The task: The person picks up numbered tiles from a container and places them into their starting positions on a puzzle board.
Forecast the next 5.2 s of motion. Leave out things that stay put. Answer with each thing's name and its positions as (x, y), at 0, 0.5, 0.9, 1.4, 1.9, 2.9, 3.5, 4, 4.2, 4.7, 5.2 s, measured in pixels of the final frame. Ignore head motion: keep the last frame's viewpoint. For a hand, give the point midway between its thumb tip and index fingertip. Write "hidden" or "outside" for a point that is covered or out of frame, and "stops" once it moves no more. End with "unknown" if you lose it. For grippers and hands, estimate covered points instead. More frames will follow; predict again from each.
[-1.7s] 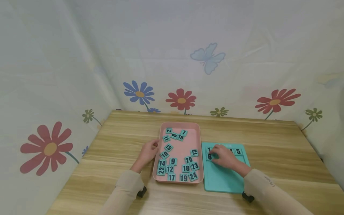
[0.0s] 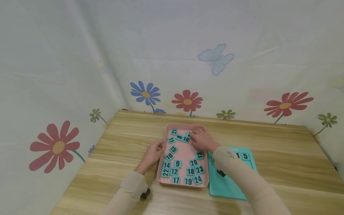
teal number 7 tile: (189, 135) (190, 137) (190, 139) (195, 139) (210, 144) (224, 161) stops
right hand: (186, 136) (187, 139) (188, 139) (190, 139) (206, 142) (220, 159) (220, 160) (212, 151) (204, 144) (182, 140) (177, 143)

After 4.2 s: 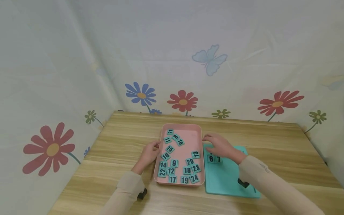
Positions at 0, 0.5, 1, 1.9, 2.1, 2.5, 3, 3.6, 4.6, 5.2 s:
teal number 8 tile: (176, 137) (176, 137) (175, 137) (187, 140) (187, 140) (187, 142) (192, 142) (212, 148) (226, 159) (226, 159)
right hand: (200, 143) (178, 140) (173, 143) (184, 138) (184, 138) (184, 141) (187, 143) (208, 147) (221, 158) (219, 156)

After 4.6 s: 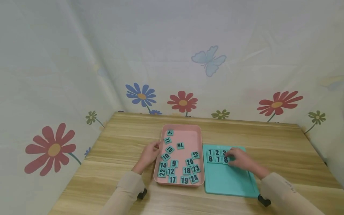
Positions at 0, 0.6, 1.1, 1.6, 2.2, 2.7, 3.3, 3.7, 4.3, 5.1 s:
teal number 9 tile: (174, 164) (174, 164) (174, 164) (174, 164) (174, 163) (174, 164) (184, 153) (204, 149) (226, 152) (234, 159)
right hand: (221, 158) (219, 156) (204, 151) (186, 155) (173, 163) (171, 162) (181, 153) (200, 148) (222, 151) (230, 158)

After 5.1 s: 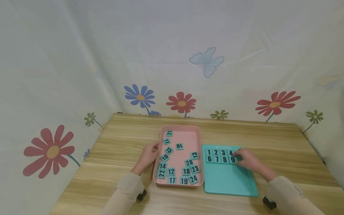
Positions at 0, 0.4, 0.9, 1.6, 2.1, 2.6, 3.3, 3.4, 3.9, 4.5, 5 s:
teal number 10 tile: (164, 158) (164, 158) (164, 158) (164, 158) (164, 158) (164, 158) (166, 158) (166, 158) (173, 161) (175, 161) (190, 155)
right hand: (229, 158) (228, 159) (219, 145) (196, 139) (184, 142) (172, 150) (164, 159) (165, 159) (169, 159) (171, 160) (186, 154)

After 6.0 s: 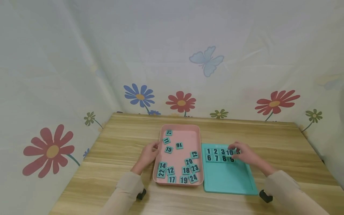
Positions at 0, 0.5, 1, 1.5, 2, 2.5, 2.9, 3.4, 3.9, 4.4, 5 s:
teal number 10 tile: (230, 153) (239, 157) (240, 159) (240, 159) hidden hidden hidden (240, 159) stops
right hand: (225, 151) (234, 156) (234, 158) (233, 156) (223, 150) (207, 149) (193, 146) (174, 138) (165, 139) (162, 139) (165, 139)

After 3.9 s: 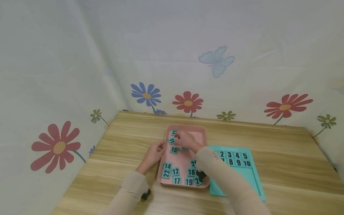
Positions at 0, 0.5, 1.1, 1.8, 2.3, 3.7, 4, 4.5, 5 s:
teal number 11 tile: (172, 141) (173, 140) (174, 142) (184, 138) (204, 143) (217, 168) (216, 168) (216, 167) hidden
right hand: (170, 139) (168, 139) (171, 139) (181, 137) (199, 142) (212, 166) (211, 166) (209, 164) (197, 160)

